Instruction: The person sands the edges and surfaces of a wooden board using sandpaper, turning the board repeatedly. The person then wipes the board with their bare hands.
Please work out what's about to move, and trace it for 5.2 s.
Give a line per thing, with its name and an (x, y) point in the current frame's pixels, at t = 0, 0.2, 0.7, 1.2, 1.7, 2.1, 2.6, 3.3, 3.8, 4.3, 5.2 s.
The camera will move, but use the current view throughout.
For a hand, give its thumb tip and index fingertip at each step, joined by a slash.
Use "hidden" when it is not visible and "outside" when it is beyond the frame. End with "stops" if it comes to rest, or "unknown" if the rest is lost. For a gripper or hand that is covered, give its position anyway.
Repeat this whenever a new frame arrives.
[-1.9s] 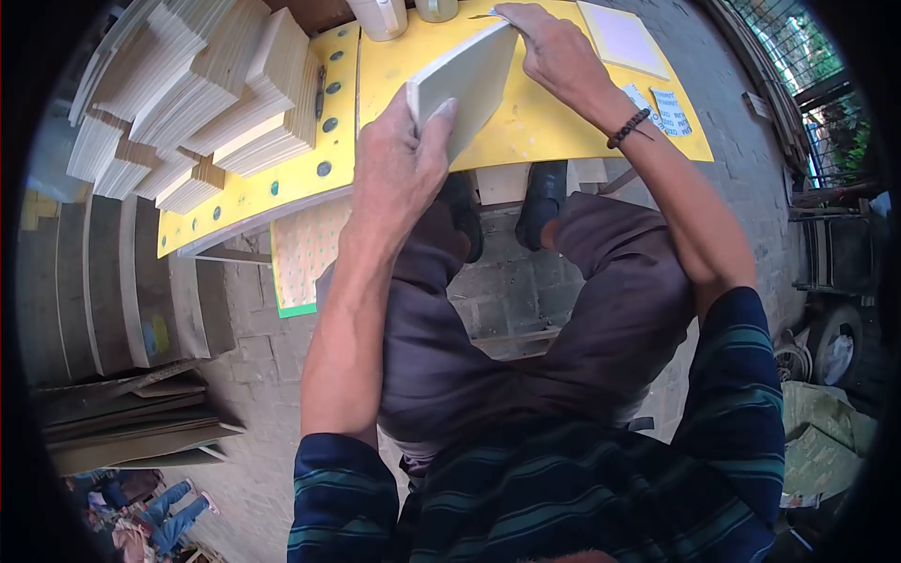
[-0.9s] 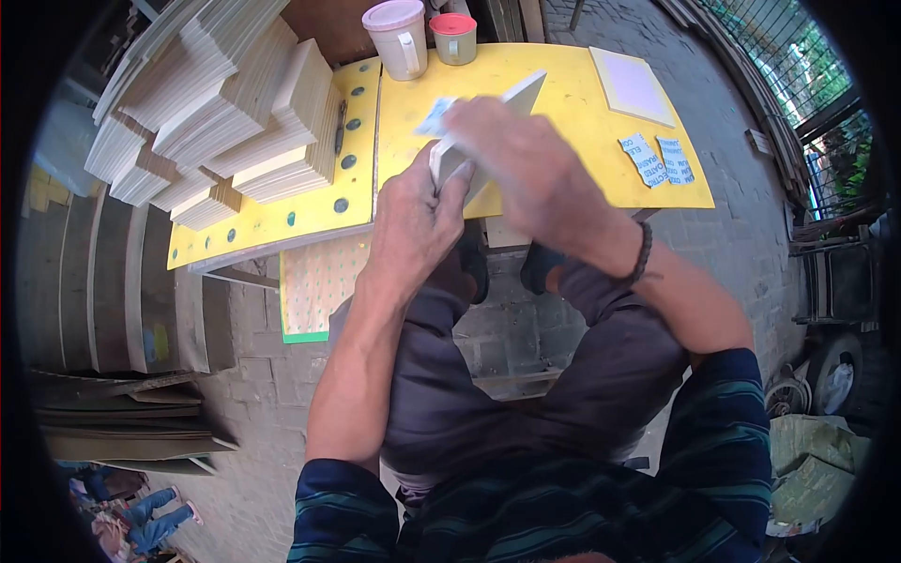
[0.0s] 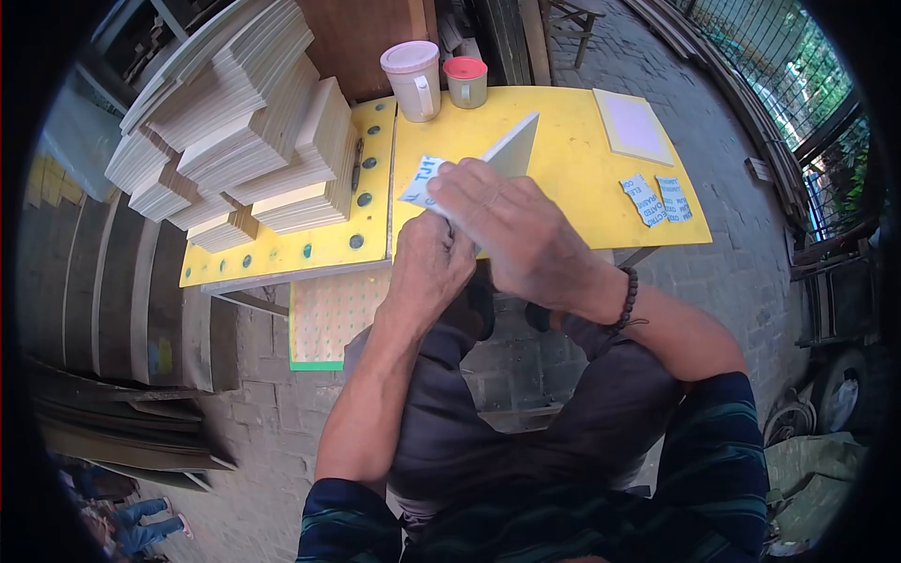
pale rectangular wooden board: (496, 163) (480, 190) (472, 190) (468, 201) (481, 194) (530, 187) (513, 203) (496, 210) (473, 212) (478, 209) (552, 208)
sandpaper piece with blue-printed backing: (427, 183) (458, 141) (439, 158) (433, 150) (501, 115) (541, 105) hidden hidden (574, 216) (559, 229) (535, 203)
left hand: (467, 227)/(457, 215) (469, 209)/(459, 196) (460, 210)/(451, 192) (459, 216)/(452, 195) (466, 193)/(459, 180) (523, 179)/(510, 175) (492, 205)/(484, 196) (471, 218)/(468, 214) (446, 228)/(451, 219) (455, 226)/(458, 223) (527, 246)/(519, 225)
right hand: (496, 216)/(451, 174) (494, 188)/(461, 148) (475, 210)/(453, 159) (476, 200)/(449, 152) (523, 151)/(498, 110) (557, 134)/(550, 116) (552, 158)/(558, 158) (610, 222)/(589, 174) (587, 223)/(570, 190) (578, 238)/(562, 213) (569, 240)/(546, 204)

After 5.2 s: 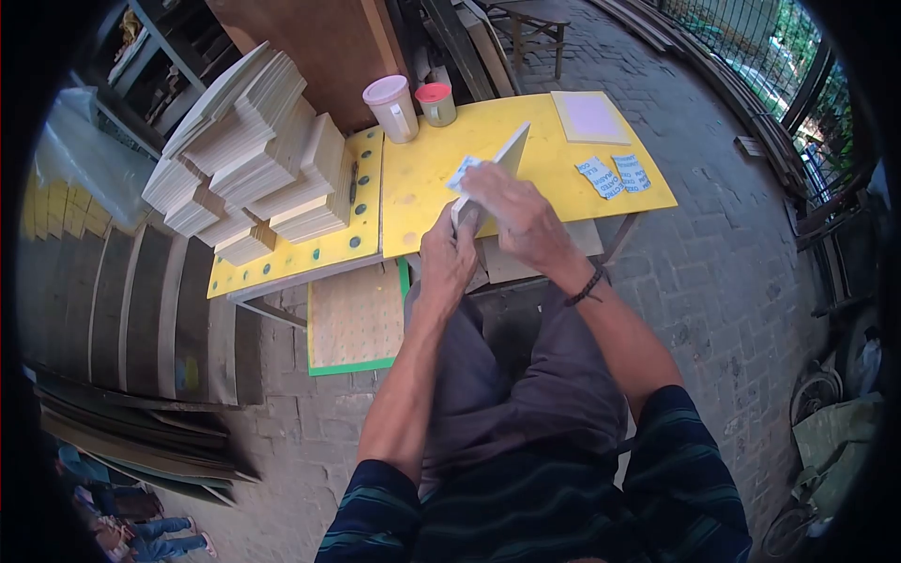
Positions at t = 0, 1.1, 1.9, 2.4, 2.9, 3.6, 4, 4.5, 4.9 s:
pale rectangular wooden board: (490, 183) (479, 160) (471, 161) (445, 175) (435, 182) (472, 163) (472, 163) (458, 173) (459, 175)
sandpaper piece with blue-printed backing: (466, 176) (426, 160) (429, 153) (414, 146) (444, 119) (412, 148) (423, 151) (458, 127) (482, 113)
left hand: (472, 214)/(468, 201) (442, 201)/(438, 184) (435, 198)/(432, 184) (420, 199)/(416, 194) (422, 194)/(417, 186) (441, 189)/(439, 174) stops
right hand: (501, 202)/(472, 175) (474, 180)/(444, 149) (477, 181)/(443, 149) (438, 180)/(422, 145) (457, 160)/(440, 125) (442, 182)/(418, 147) (458, 182)/(437, 142) (483, 166)/(462, 127) (491, 154)/(481, 116)

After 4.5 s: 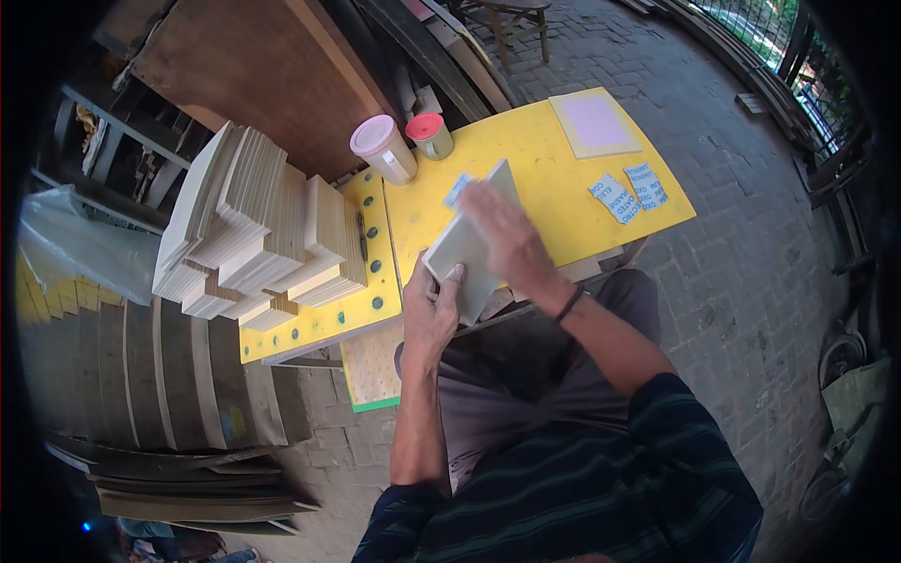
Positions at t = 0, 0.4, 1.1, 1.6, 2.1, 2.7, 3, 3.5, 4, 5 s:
pale rectangular wooden board: (470, 246) (471, 246) (471, 246) (490, 226) (489, 210) (483, 208) (477, 213) (468, 228) (494, 203) (484, 235)
sandpaper piece with blue-printed backing: (462, 193) (483, 165) (473, 181) (502, 147) (465, 154) (451, 173) (444, 175) (467, 158) (484, 150) (506, 154)
left hand: (459, 267)/(452, 248) (459, 271)/(449, 248) (457, 272)/(447, 250) (464, 273)/(459, 262) (482, 218)/(477, 202) (469, 220)/(462, 197) (462, 225)/(451, 198) (458, 235)/(446, 214) (478, 236)/(471, 230) (474, 251)/(461, 224)
right hand: (495, 230)/(466, 194) (501, 208)/(484, 170) (498, 212)/(481, 175) (524, 177)/(513, 145) (482, 209)/(479, 156) (477, 222)/(461, 177) (476, 218)/(463, 170) (490, 202)/(475, 165) (517, 170)/(504, 137) (510, 202)/(499, 163)

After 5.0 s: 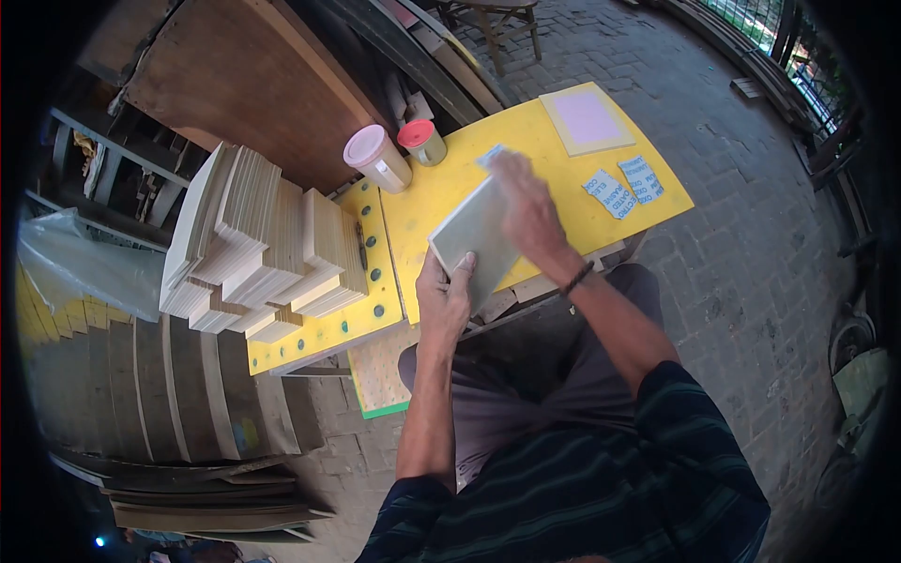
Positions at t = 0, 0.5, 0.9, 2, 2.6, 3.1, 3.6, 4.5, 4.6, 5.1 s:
pale rectangular wooden board: (476, 239) (475, 235) (475, 235) (482, 215) (489, 202) (480, 225) (484, 220) (482, 220) (484, 214) (495, 217)
sandpaper piece with blue-printed backing: (493, 158) (474, 183) (480, 172) (526, 147) (433, 211) (473, 142) (442, 196) (487, 140) (485, 139) (438, 209)
left hand: (466, 256)/(453, 230) (467, 258)/(454, 234) (468, 260)/(454, 235) (454, 268)/(448, 258) (471, 237)/(466, 219) (472, 243)/(466, 224) (472, 250)/(468, 234) (476, 252)/(465, 234) (476, 247)/(462, 228) (470, 259)/(465, 245)
right hand: (500, 205)/(486, 167) (499, 217)/(486, 180) (503, 205)/(489, 169) (528, 161)/(521, 145) (472, 237)/(445, 206) (488, 193)/(465, 155) (480, 223)/(455, 189) (506, 181)/(495, 147) (509, 169)/(498, 143) (478, 234)/(455, 199)

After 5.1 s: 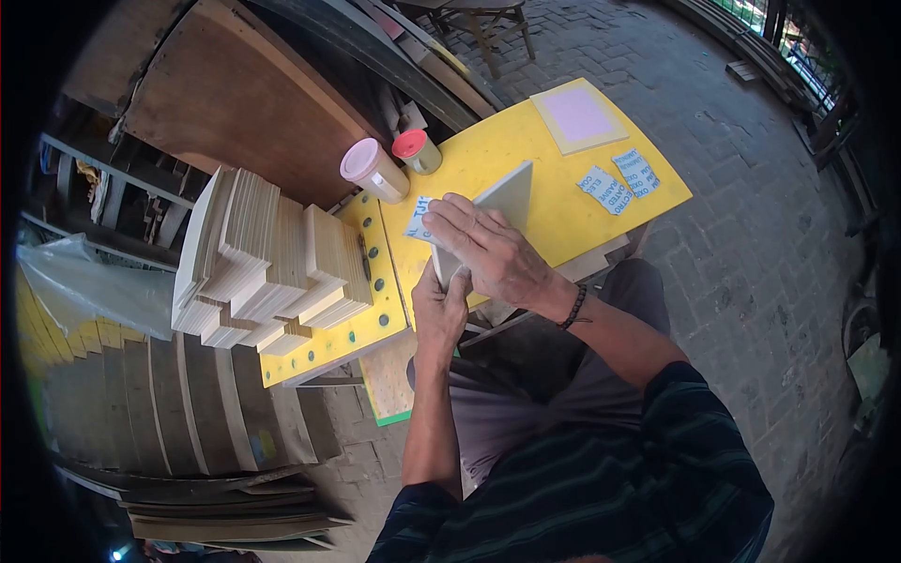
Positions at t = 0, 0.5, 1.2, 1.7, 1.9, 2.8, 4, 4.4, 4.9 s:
pale rectangular wooden board: (486, 222) (462, 246) (467, 247) (468, 247) (465, 250) (468, 238) (466, 246) (472, 222) (472, 219)
sandpaper piece with blue-printed backing: (425, 220) (449, 192) (446, 208) (482, 158) (463, 180) (446, 213) (468, 165) (464, 157) (418, 228)
left hand: (463, 265)/(459, 252) (465, 276)/(457, 257) (470, 282)/(461, 265) (467, 281)/(457, 263) (469, 282)/(460, 264) (462, 270)/(454, 252) (464, 281)/(452, 267) (435, 270)/(436, 273) (465, 251)/(459, 236)
right hand: (467, 242)/(440, 208) (478, 226)/(454, 193) (484, 230)/(460, 196) (500, 187)/(482, 157) (493, 208)/(471, 179) (489, 235)/(456, 211) (494, 182)/(477, 161) (492, 163)/(483, 147) (463, 244)/(433, 220)

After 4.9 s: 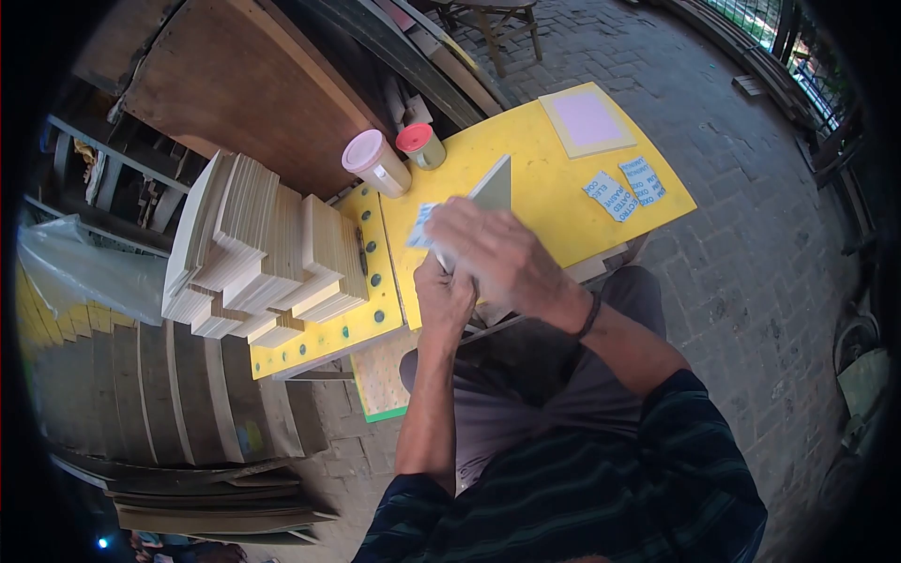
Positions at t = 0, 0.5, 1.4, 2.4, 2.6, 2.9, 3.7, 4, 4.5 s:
pale rectangular wooden board: (479, 218) (478, 231) (478, 226) (469, 243) (459, 245) (459, 257) (487, 290) (628, 198) (473, 290)
sandpaper piece with blue-printed backing: (427, 225) (486, 152) (464, 194) (467, 147) (435, 198) (523, 171) (539, 221) stops
left hand: (471, 251)/(464, 235) (475, 248)/(466, 234) (479, 250)/(471, 231) (465, 257)/(461, 244) (459, 258)/(454, 243) (442, 271)/(431, 257) (432, 263)/(434, 253) (372, 272)/(388, 251) (417, 256)/(408, 233)
right hand: (472, 243)/(443, 217) (510, 193)/(489, 158) (506, 226)/(476, 190) (486, 196)/(471, 153) (474, 227)/(452, 187) (532, 200)/(524, 173) (530, 330)/(516, 324) (580, 288)/(588, 255) (507, 342)/(501, 313)

